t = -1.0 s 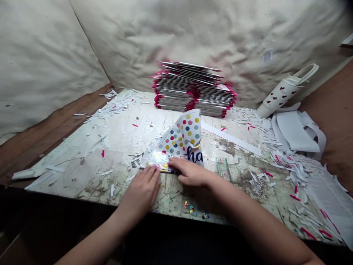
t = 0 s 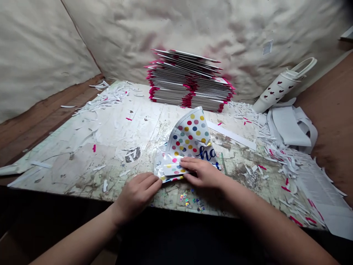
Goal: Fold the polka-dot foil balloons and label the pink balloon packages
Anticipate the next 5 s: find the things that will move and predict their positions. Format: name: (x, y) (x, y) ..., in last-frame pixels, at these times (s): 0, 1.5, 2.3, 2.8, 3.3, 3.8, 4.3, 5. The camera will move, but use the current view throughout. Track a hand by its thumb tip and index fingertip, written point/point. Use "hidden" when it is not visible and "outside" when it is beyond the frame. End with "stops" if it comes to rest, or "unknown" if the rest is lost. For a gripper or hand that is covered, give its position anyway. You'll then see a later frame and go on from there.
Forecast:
polka-dot foil birthday balloon: (186, 146) (192, 135) (185, 141) (179, 149) (177, 151) (179, 157) (181, 169) (207, 171)
right hand: (186, 178)/(179, 166) (196, 159)/(185, 150) (188, 181)/(179, 163) (192, 174)/(181, 167) (189, 174)/(181, 167) (191, 176)/(182, 172) (197, 185)/(188, 182) (238, 145)/(234, 150)

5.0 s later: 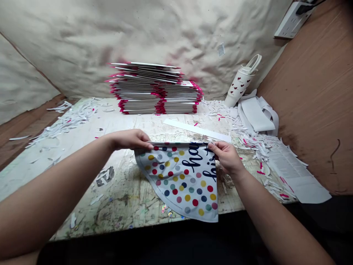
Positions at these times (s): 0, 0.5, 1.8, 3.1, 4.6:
polka-dot foil birthday balloon: (182, 177) (179, 183) (173, 180) (156, 170) (181, 166)
left hand: (155, 151)/(149, 154) (178, 166)/(181, 150) (192, 172)/(193, 156) (173, 200)/(170, 178) (173, 177)/(169, 186)
right hand: (207, 145)/(206, 149) (196, 141)/(197, 148) (209, 186)/(201, 188) (180, 158)/(179, 146) (191, 164)/(190, 168)

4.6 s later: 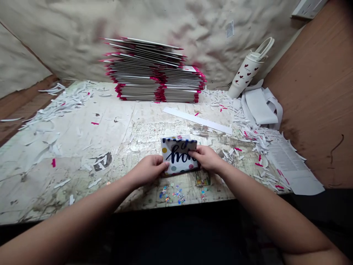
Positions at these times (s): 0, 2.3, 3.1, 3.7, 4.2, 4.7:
polka-dot foil birthday balloon: (180, 155) (207, 194) (230, 162) (222, 165) (218, 161) (212, 153)
pink and white balloon package: hidden (201, 153) (181, 184) (183, 184) (184, 180) (224, 142)
left hand: (170, 165)/(166, 173) (187, 179)/(193, 176) (205, 173)/(207, 171) (208, 178)/(206, 177) (206, 167)/(205, 167) (209, 171)/(198, 129)
right hand: (190, 153)/(188, 157) (217, 181)/(201, 175) (237, 167)/(235, 166) (226, 164)/(231, 166) (217, 165)/(212, 161) (231, 164)/(229, 148)

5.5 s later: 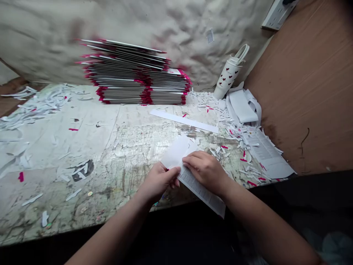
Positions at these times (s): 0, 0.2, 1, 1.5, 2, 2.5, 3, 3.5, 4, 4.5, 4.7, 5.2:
pink and white balloon package: (193, 175) (194, 177) (198, 186) (197, 180) (204, 192) (205, 195) (189, 177) (175, 167) (174, 171) (174, 173) (171, 166) (173, 164)
left hand: (183, 169)/(180, 177) (184, 172)/(181, 182) (185, 177)/(183, 187) (181, 175)/(180, 181) (191, 178)/(189, 187) (192, 182)/(190, 191) (175, 173)/(175, 175) (151, 190)/(163, 181) (162, 207)/(166, 205) (147, 184)/(142, 181) (158, 189)/(163, 198) (164, 184)/(166, 181)
right hand: (187, 164)/(184, 166) (190, 163)/(186, 166) (193, 171)/(190, 175) (213, 152)/(208, 154) (198, 167)/(195, 171) (201, 180)/(199, 186) (250, 170)/(252, 172) (191, 187)/(181, 179) (186, 209)/(185, 206) (192, 206)/(178, 199) (191, 198)/(178, 193) (176, 204)/(174, 189)

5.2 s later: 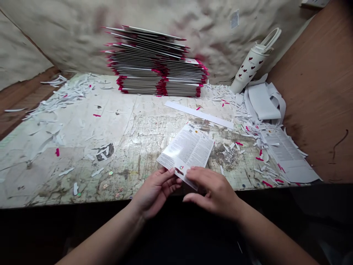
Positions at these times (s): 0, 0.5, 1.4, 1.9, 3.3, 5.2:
pink and white balloon package: (186, 153) (181, 148) (144, 8) (131, 23) stops
folded strip of white barcode labels: (263, 102) (263, 102) (263, 102) (263, 102) (263, 102) (296, 65)
left hand: (177, 171)/(179, 168) (172, 164)/(170, 158) (139, 9)/(149, 6) (168, 51)/(160, 14) (159, 145)/(163, 139) (187, 154)/(194, 149)
right hand: (189, 191)/(187, 176) (201, 176)/(205, 183) (212, 128)/(213, 120) (213, 126)/(210, 125) (206, 118)/(206, 119) (315, 61)/(315, 50)

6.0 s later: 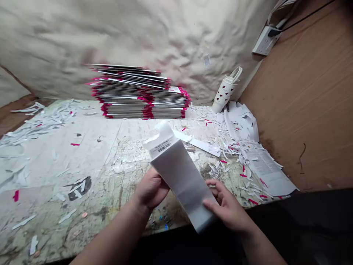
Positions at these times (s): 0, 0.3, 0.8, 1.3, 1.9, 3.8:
folded strip of white barcode labels: (182, 179) (206, 177) (204, 182) (199, 181) (205, 176) (214, 171)
left hand: (175, 164)/(180, 154) (201, 166)/(202, 158) (199, 174)/(199, 164) (195, 188)/(205, 174) (197, 177)/(201, 167) (205, 173)/(205, 165)
right hand: (206, 200)/(204, 183) (209, 189)/(209, 165) (215, 150)/(213, 142) (218, 130)/(219, 132) (221, 101)/(220, 105) unknown

